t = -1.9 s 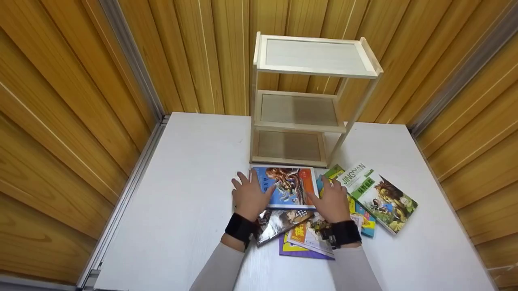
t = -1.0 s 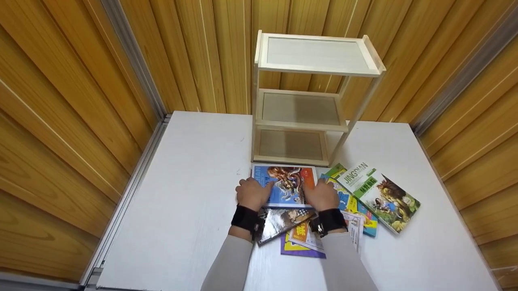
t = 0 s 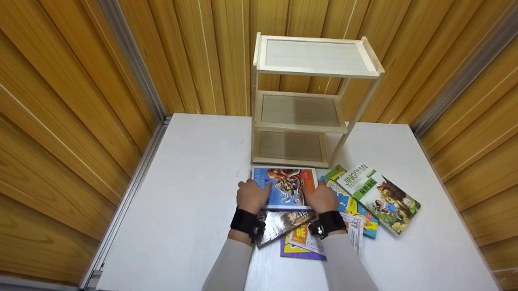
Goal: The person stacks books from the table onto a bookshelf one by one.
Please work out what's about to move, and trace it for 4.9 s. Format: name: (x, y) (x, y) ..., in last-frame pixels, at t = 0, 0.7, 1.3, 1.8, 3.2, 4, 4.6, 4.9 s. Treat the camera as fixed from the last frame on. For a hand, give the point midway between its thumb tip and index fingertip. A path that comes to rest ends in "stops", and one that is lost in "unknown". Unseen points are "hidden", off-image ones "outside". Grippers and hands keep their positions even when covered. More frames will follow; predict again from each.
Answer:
blue and orange book with octopus cover: (285, 188) (288, 184) (297, 179) (299, 173) (305, 131) (303, 128) stops
left hand: (265, 187) (265, 181) (271, 179) (273, 174) (276, 129) (275, 124) (269, 127) (269, 131)
right hand: (318, 185) (322, 185) (333, 185) (336, 180) (342, 137) (344, 132) (352, 132) (354, 138)

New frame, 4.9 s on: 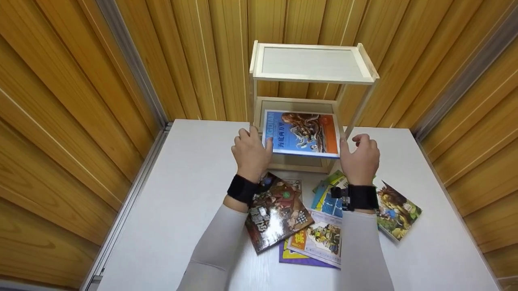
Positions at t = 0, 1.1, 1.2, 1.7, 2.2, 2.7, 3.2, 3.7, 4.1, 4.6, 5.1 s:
blue and orange book with octopus cover: (301, 133) (301, 128) (301, 128) (300, 120) stops
left hand: (267, 137) (293, 159) (293, 157) (293, 148) (294, 148) (287, 163) (292, 183) (298, 191) (306, 187) (327, 183) (344, 179)
right hand: (352, 143) (312, 159) (312, 158) (310, 149) (311, 148) (308, 156) (315, 182) (321, 198) (331, 199) (375, 196) (417, 208)

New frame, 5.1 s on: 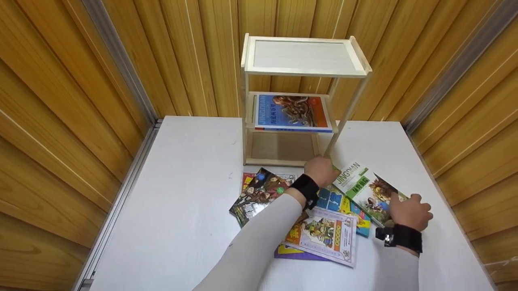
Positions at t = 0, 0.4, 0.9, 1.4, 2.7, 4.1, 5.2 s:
green and white book with lion cover: (372, 195) (371, 195) (372, 194) (371, 193) (376, 183) hidden (288, 187)
left hand: (337, 172) (345, 175) (344, 184) (344, 188) (343, 173) unknown
right hand: (410, 197) (410, 207) (404, 212) (399, 215) (412, 201) unknown

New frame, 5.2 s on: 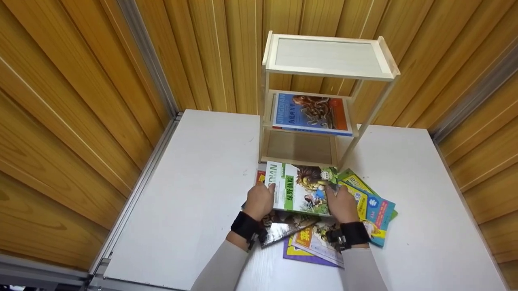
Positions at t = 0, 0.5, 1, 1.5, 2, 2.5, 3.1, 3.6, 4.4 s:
green and white book with lion cover: (302, 189) (302, 179) (303, 168) (302, 166) (301, 166) (301, 166) (301, 166) (302, 160) (304, 150)
left hand: (274, 189) (276, 182) (279, 168) (279, 169) (276, 172) (282, 186) (292, 194) (296, 187) (298, 174)
right hand: (339, 190) (333, 184) (334, 170) (337, 168) (337, 172) (325, 190) (320, 199) (320, 190) (322, 176)

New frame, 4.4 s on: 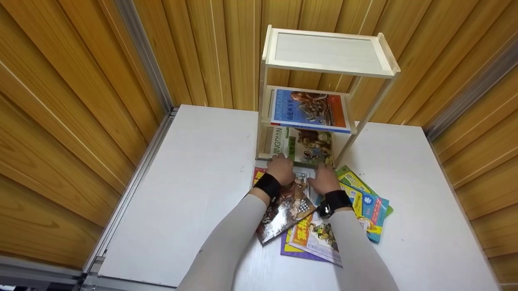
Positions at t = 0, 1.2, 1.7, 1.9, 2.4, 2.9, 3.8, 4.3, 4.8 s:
left hand: (296, 171) (295, 177) (284, 186) (278, 186) (276, 191) (288, 191) (328, 199) stops
right hand: (318, 172) (315, 179) (332, 191) (333, 195) (331, 199) (338, 199) (391, 222) (388, 225) (388, 226)

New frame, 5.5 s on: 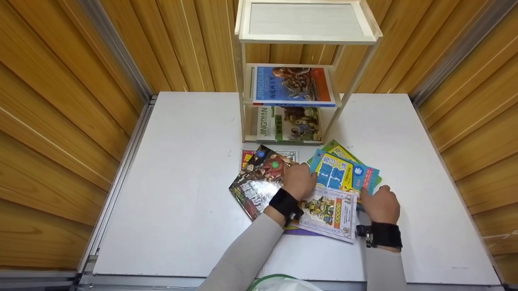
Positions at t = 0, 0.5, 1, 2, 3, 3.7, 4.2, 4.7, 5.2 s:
dark glossy comic book: (265, 183) (265, 183) (265, 183) (262, 183) (262, 181) (261, 180) (264, 172) (288, 167) (293, 174)
left hand: (317, 179) (306, 193) (290, 198) (247, 205) (253, 207) (249, 199) (249, 182) (266, 167) (268, 171)
right hand: (377, 193) (367, 195) (360, 193) (303, 172) (295, 181) (295, 180) (299, 170) (321, 172) (321, 181)

